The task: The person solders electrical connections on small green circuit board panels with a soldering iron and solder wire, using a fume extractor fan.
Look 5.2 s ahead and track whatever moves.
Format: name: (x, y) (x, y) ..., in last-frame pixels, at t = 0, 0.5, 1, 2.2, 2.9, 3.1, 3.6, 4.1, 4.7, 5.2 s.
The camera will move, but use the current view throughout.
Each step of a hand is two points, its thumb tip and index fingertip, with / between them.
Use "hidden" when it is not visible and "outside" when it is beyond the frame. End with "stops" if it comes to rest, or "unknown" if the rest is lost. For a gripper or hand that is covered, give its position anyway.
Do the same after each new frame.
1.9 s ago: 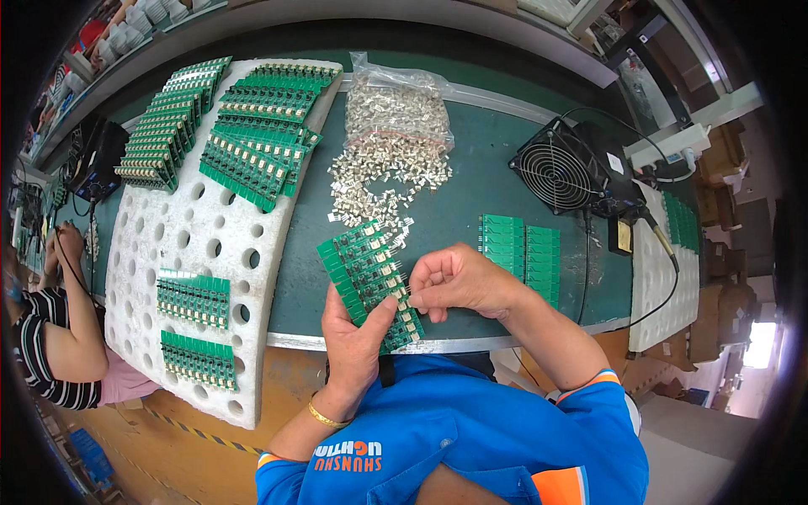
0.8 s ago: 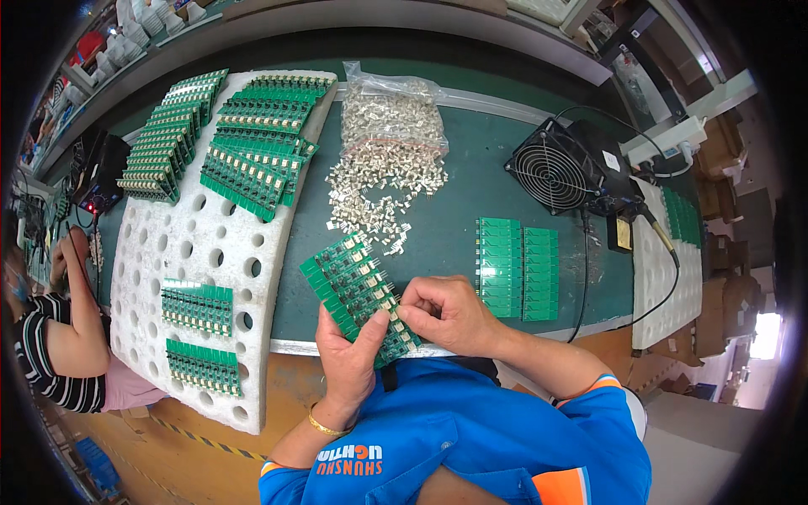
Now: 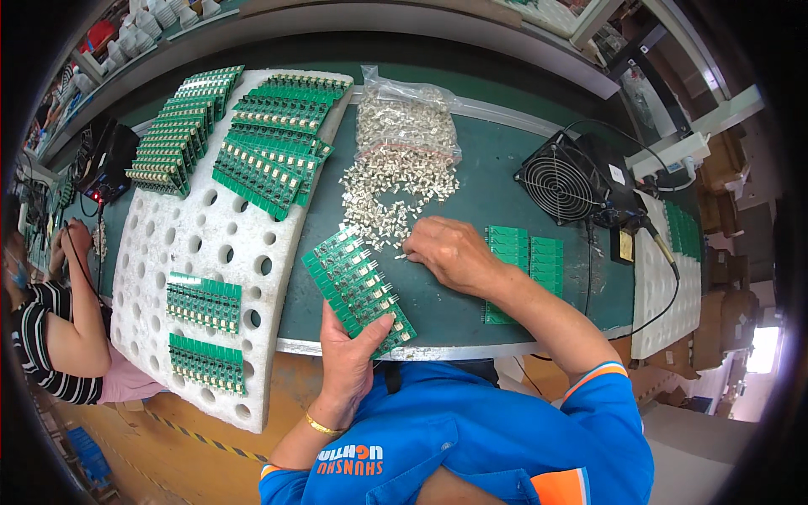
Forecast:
left hand: (388, 316)/(360, 279) (399, 311)/(365, 271) (402, 313)/(363, 269) (386, 314)/(344, 281) (381, 307)/(342, 273) unknown
right hand: (412, 257)/(414, 252) (417, 302)/(415, 297) (413, 307)/(412, 285) (406, 291)/(415, 291) (408, 289)/(413, 292) (414, 303)/(408, 302) (412, 314)/(410, 307) (413, 318)/(408, 285) (410, 328)/(419, 329) (409, 324)/(420, 322)

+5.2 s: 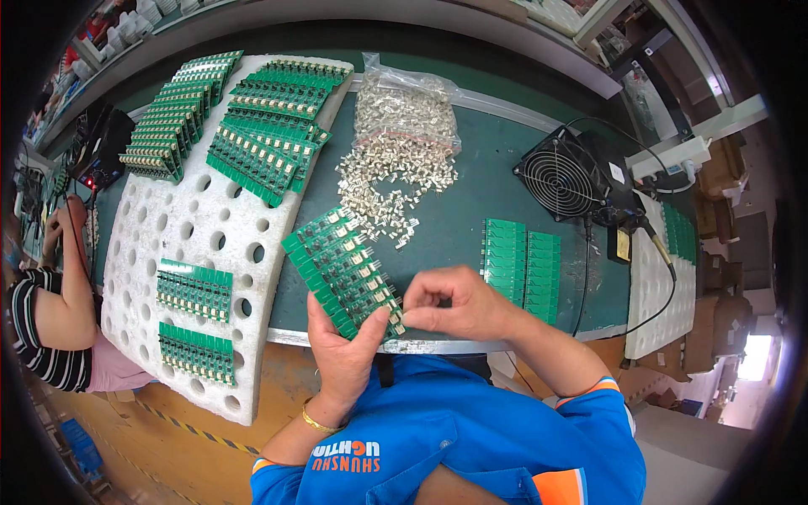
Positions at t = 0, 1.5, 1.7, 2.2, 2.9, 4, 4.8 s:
green circuit board panel: (343, 274) (331, 268) (331, 268) (331, 269) (331, 268) (332, 264) (358, 254)
left hand: (384, 309)/(346, 273) (372, 300)/(332, 267) (372, 299)/(332, 266) (374, 300)/(334, 268) (375, 300)/(335, 268) (375, 293)/(336, 266) (394, 287)/(354, 251)
right hand: (403, 317)/(415, 314) (400, 311)/(400, 310) (398, 312)/(399, 309) (398, 314)/(400, 311) (397, 313)/(400, 310) (397, 308)/(400, 303) (419, 286)/(431, 298)

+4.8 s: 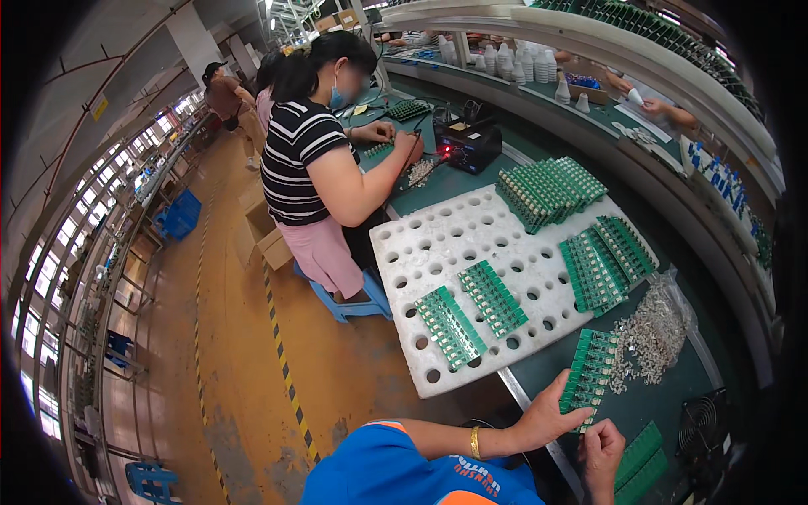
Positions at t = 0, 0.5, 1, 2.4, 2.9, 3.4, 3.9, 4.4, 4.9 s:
green circuit board panel: (590, 376) (588, 379) (576, 378) (597, 414) (604, 411) (601, 422) (599, 442) (605, 453) (602, 438)
left hand: (589, 409)/(586, 373) (588, 412)/(587, 377) (578, 410)/(576, 378) (592, 403)/(607, 426) (567, 404)/(582, 425) (547, 428)/(569, 368) (594, 400)/(616, 372) (623, 384)/(631, 377) (633, 379)/(632, 371)
right hand: (589, 425)/(587, 438) (588, 428)/(584, 442) (573, 436)/(570, 443) (618, 418)/(606, 415) (630, 415)/(621, 426) (620, 418)/(617, 428) (618, 435)/(618, 450) (625, 447)/(625, 461) (620, 432)/(620, 448)

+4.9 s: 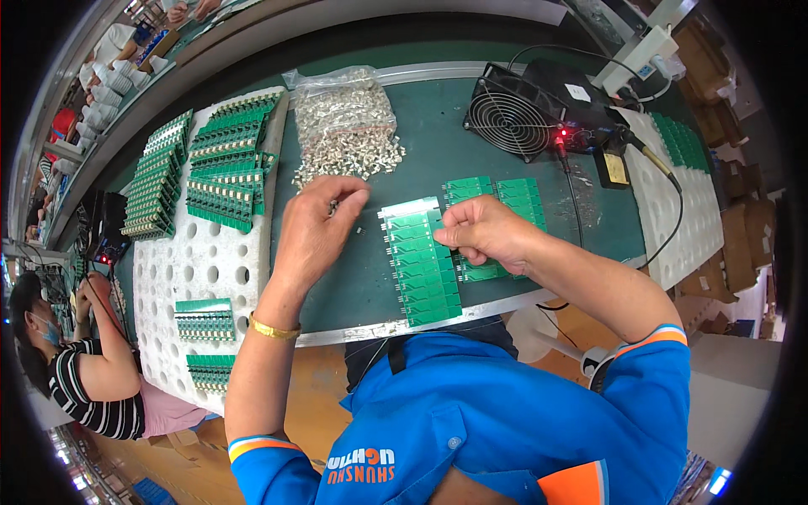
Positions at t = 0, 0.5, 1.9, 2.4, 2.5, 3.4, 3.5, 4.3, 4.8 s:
left hand: (364, 195)/(359, 188) (419, 196)/(411, 199) (416, 192)/(417, 191) (416, 191)/(414, 189) (414, 189)/(413, 188) (418, 194)/(416, 192) (418, 194)/(416, 192) (420, 195)/(415, 187) (440, 362)/(443, 350)
right hand: (430, 234)/(452, 242) (424, 234)/(443, 243) (462, 214)/(455, 216) (466, 219)/(458, 218) (467, 218)/(458, 217) (467, 217)/(460, 218) (468, 216)/(460, 217) (474, 293)/(469, 298) (485, 336)/(483, 317)

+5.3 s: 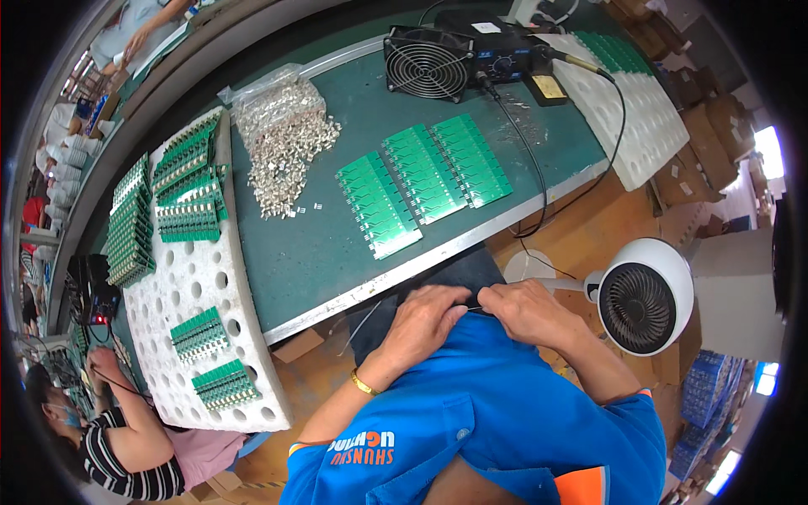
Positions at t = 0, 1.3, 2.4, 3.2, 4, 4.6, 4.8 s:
soldering iron: (564, 57) (564, 57) (601, 99) (411, 167) (395, 172) stops
solder wire: (470, 308) (372, 232) (319, 207) (320, 192) (319, 199) (325, 193) (326, 192)
left hand: (463, 311)/(464, 290) (358, 253)/(367, 261) (299, 222)/(298, 227) (320, 210)/(316, 205) (322, 213)/(319, 214) (327, 215)/(322, 210) (328, 216)/(323, 209)
right hand: (497, 307)/(497, 303) (526, 159)/(527, 154) (624, 105)/(611, 105) (423, 195)/(418, 177) (395, 197)/(392, 176) stops

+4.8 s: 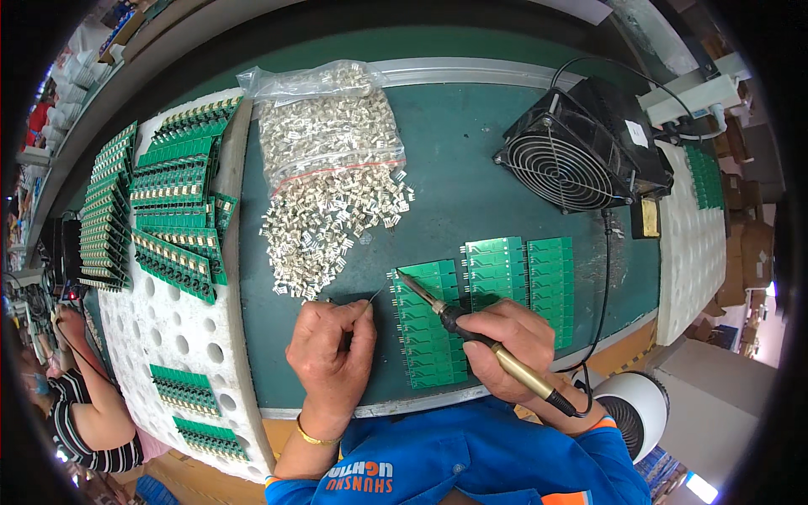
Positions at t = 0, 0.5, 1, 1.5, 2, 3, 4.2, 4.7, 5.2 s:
soldering iron: (480, 337) (477, 339) (475, 340) (472, 345) (464, 353) (456, 360) (472, 343) (472, 344) (483, 358)
right hand: (458, 344)/(464, 319) (457, 347)/(463, 320) (459, 352)/(464, 321) (456, 359)/(463, 325) (444, 369)/(452, 338) (435, 382)/(446, 349) (451, 356)/(460, 325) (452, 353)/(457, 328) (465, 370)/(473, 343)

